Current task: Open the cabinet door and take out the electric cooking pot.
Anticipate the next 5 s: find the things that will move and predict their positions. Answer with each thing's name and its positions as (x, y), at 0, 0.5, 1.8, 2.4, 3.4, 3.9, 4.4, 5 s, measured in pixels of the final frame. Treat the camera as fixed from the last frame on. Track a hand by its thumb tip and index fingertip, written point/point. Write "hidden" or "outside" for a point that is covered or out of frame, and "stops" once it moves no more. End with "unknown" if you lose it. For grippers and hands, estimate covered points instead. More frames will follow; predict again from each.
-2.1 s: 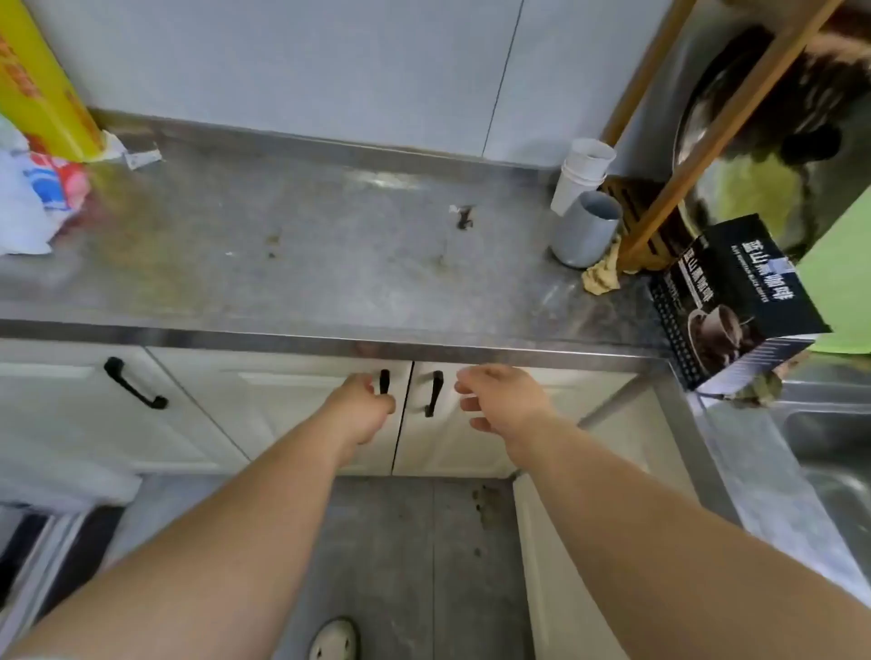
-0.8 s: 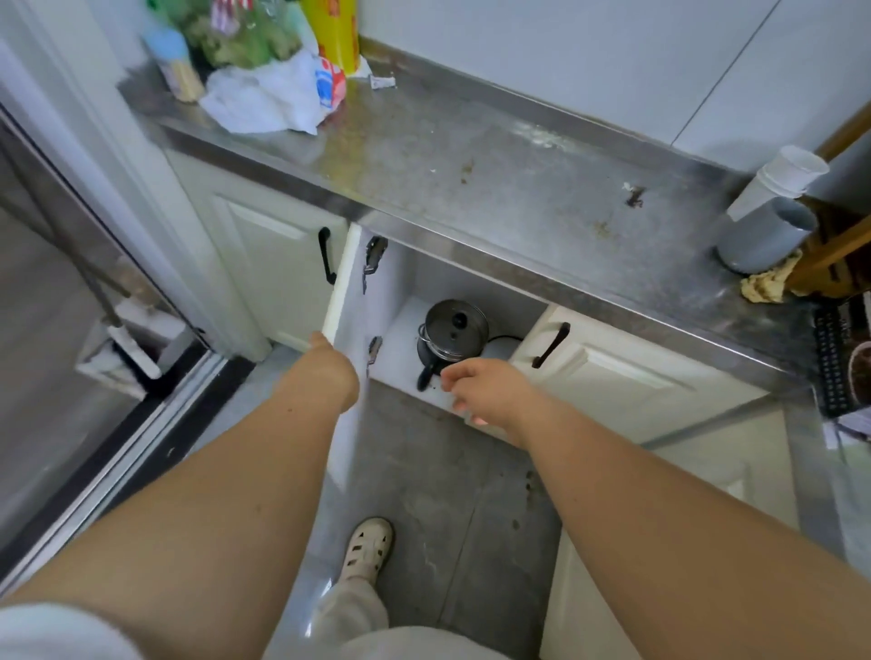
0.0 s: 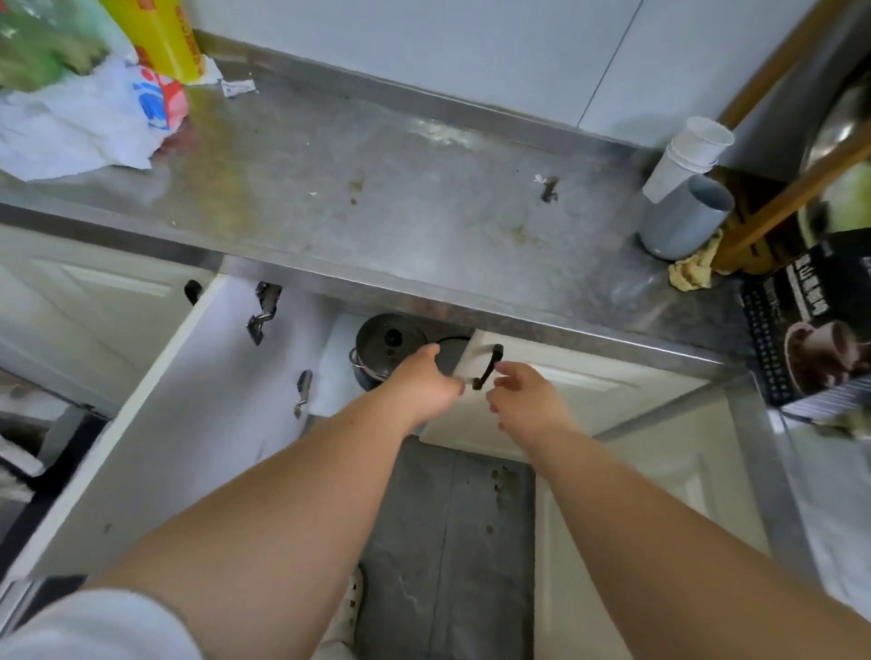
white cabinet door with black handle, right-hinged: (572, 397) (556, 397) (624, 486) (618, 514) (652, 463) stops
black power cord: (455, 339) (455, 339) (455, 339) (455, 339) (455, 339) (455, 339) (455, 339) (475, 372)
left hand: (459, 380)/(438, 341) (507, 366)/(481, 339) outside/(655, 624) (546, 520)/(512, 482) (386, 406)/(383, 405) (419, 403)/(416, 393) (436, 407)/(438, 385) (432, 408)/(437, 399)
right hand: (492, 392)/(491, 365) (561, 400)/(558, 382) outside/(709, 612) (697, 560)/(675, 537) (459, 413)/(461, 397) (460, 404)/(463, 384) (471, 402)/(478, 379) (483, 390)/(486, 358)

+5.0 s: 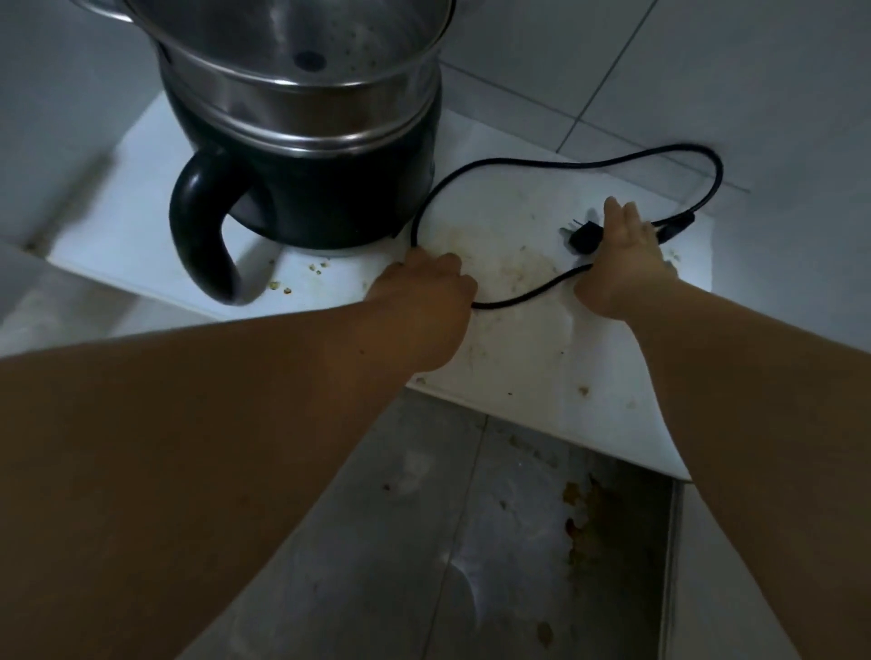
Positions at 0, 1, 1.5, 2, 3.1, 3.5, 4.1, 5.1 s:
dark green electric cooking pot: (310, 184) (310, 184) (317, 202) (317, 232) hidden hidden hidden hidden
stainless steel steamer layer: (302, 93) (302, 93) (315, 98) (306, 61) hidden hidden hidden hidden
glass lid with dark green knob: (293, 24) (293, 24) outside outside hidden hidden hidden hidden
black power cord: (578, 225) (570, 215) (480, 164) (521, 184) hidden hidden hidden hidden
left hand: (441, 306)/(457, 287) (214, 203)/(179, 126) (226, 238)/(226, 208) (122, 249)/(112, 216) unknown
right hand: (584, 283)/(611, 197) (523, 213)/(532, 221) (454, 135)/(461, 129) (531, 126)/(505, 68) unknown

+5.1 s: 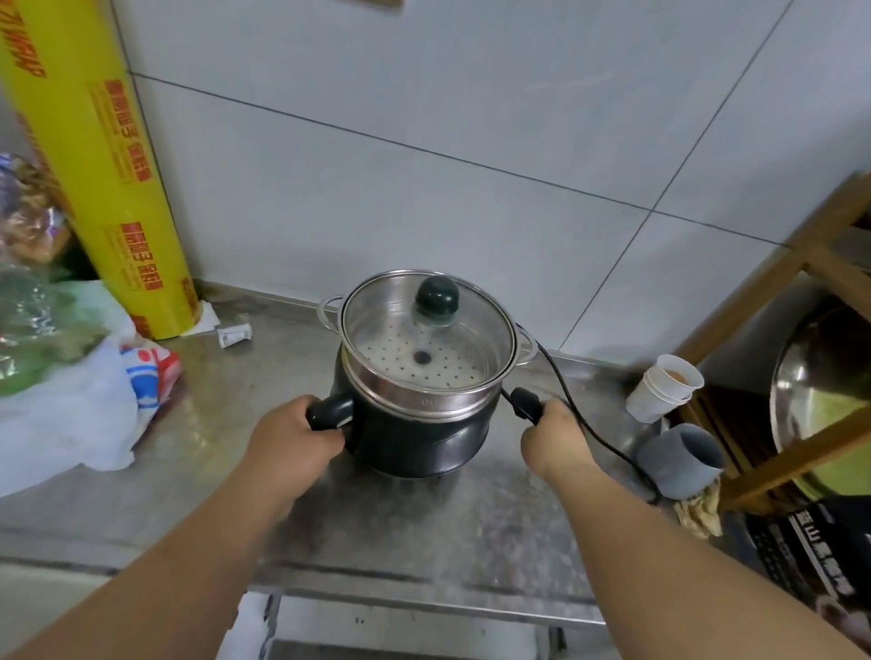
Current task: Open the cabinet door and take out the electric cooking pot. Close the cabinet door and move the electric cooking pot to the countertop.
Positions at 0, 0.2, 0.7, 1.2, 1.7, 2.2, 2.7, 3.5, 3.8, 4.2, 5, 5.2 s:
white cabinet door with black handle, left-hinged: (245, 629) (245, 629) (245, 629) outside outside (329, 651) outside (366, 635) stops
white cabinet door with black handle, right-hinged: (588, 644) (588, 644) (588, 644) (588, 644) (588, 644) outside outside outside outside outside outside outside
black power cord: (569, 408) (582, 419) (579, 448) stops
left hand: (333, 436)/(337, 427) (342, 435)/(343, 428) (328, 463)/(283, 412) outside outside outside outside outside outside (384, 636)/(391, 628) (342, 416)/(309, 375) (350, 418)/(342, 408)
right hand: (541, 435)/(535, 411) (525, 451)/(517, 430) (513, 478)/(520, 443) outside outside outside outside outside outside (521, 652)/(507, 636) (550, 496)/(539, 501) (535, 466)/(524, 469)

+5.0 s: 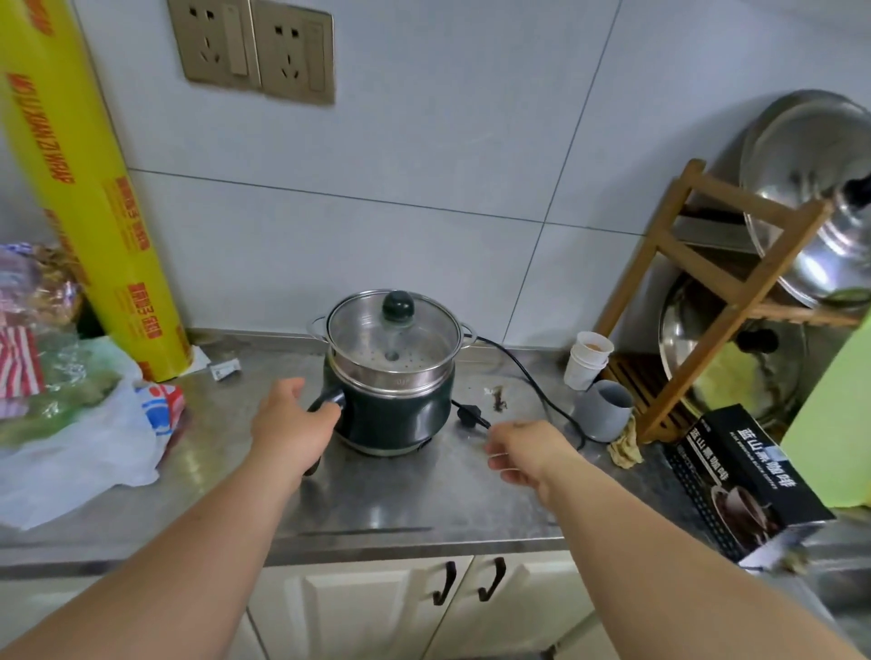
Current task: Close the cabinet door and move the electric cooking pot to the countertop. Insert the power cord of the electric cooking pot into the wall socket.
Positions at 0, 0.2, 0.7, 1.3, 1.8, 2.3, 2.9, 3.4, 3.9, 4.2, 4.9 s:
stainless steel steamer layer: (392, 365) (392, 366) (394, 365) (399, 358) (407, 360) stops
glass lid with dark green knob: (395, 329) (394, 330) (393, 330) (399, 322) (410, 324) stops
black power cord: (524, 401) (524, 401) (519, 410) (530, 339) (568, 308) (584, 258) (460, 342) (447, 295) (530, 323) (447, 311) (419, 289)
left hand: (330, 402)/(300, 379) (336, 405)/(329, 401) (336, 400)/(326, 407) (372, 401)/(355, 407) (407, 408)/(388, 407) (630, 218)/(628, 244) (422, 51)/(417, 78) outside (235, 49)/(220, 64) (269, 87)/(235, 70) (293, 77)/(267, 70)
right hand: (495, 438)/(487, 443) (482, 420)/(473, 421) (498, 438)/(499, 427) (558, 333)/(552, 346) (595, 297)/(587, 301) (601, 254)/(582, 262) (634, 183)/(593, 158) (594, 20)/(553, 68) (451, 150)/(433, 151) (395, 132)/(378, 133) (396, 115)/(390, 126)

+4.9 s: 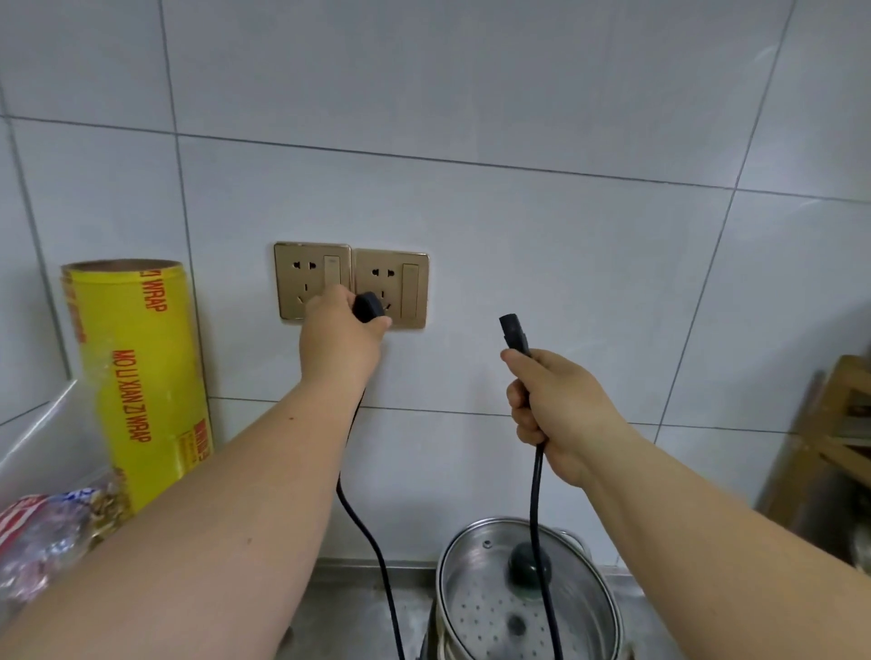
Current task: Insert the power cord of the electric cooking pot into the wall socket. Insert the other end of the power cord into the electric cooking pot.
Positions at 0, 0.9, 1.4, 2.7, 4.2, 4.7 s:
dark green electric cooking pot: (433, 642) (433, 642) (433, 642) (433, 642) outside outside
glass lid with dark green knob: (528, 592) (528, 592) (528, 592) (528, 592) (508, 576) (512, 580)
black power cord: (538, 558) (512, 533) (366, 529) (367, 638) outside outside
left hand: (386, 313)/(361, 308) (402, 308)/(371, 297) (369, 304)/(349, 328) (370, 377)/(375, 402) outside outside
right hand: (506, 356)/(500, 370) (465, 342)/(490, 358) (385, 300)/(419, 306) (389, 350)/(410, 351) outside outside

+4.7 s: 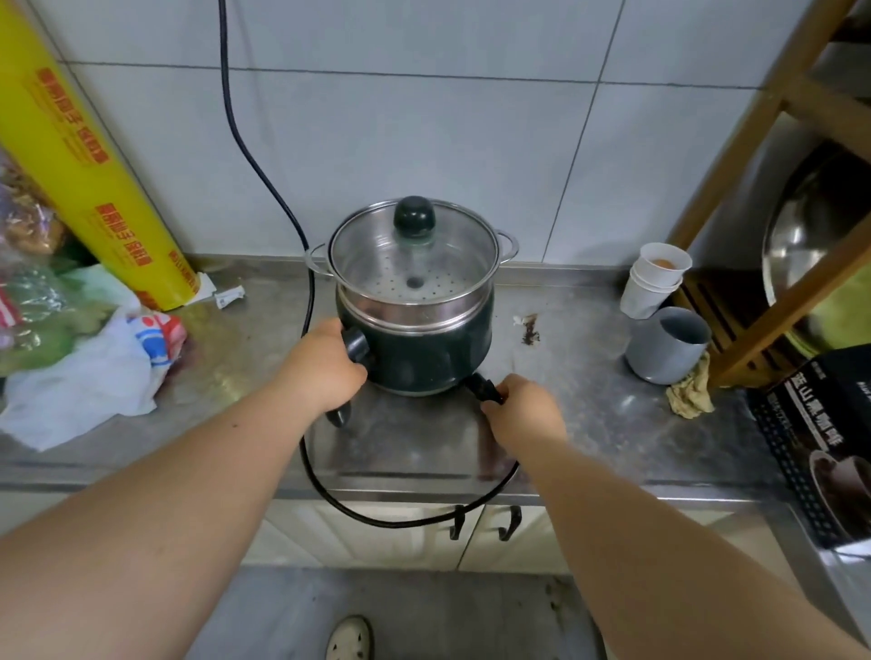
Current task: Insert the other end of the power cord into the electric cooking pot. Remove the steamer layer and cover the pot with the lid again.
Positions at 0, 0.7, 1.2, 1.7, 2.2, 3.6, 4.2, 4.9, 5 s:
dark green electric cooking pot: (416, 354) (415, 350) (413, 351) (411, 350) (410, 346) (412, 325) stops
stainless steel steamer layer: (414, 293) (414, 289) (414, 289) (415, 291) (416, 292) (464, 255) (640, 407) (633, 432) (635, 433)
glass lid with dark green knob: (414, 248) (412, 243) (414, 242) (417, 246) (421, 250) (436, 198) (544, 280) (500, 298) (496, 296)
black power cord: (308, 320) (303, 301) (305, 300) (304, 303) (299, 288) (290, 243) stops
left hand: (359, 369)/(349, 341) (353, 368)/(345, 331) (351, 377)/(349, 319) (351, 375)/(351, 321) (361, 366)/(352, 301) (408, 131)/(423, 84) (575, 237)/(590, 195) (539, 264)/(550, 223) (531, 259)/(542, 219)
right hand: (490, 398)/(495, 400) (479, 391)/(485, 391) (474, 382)/(479, 381) (470, 379)/(475, 380) (471, 377)/(487, 358) (558, 260)/(542, 246) (761, 435)/(733, 431) (740, 448)/(737, 449) (763, 421)/(777, 411)

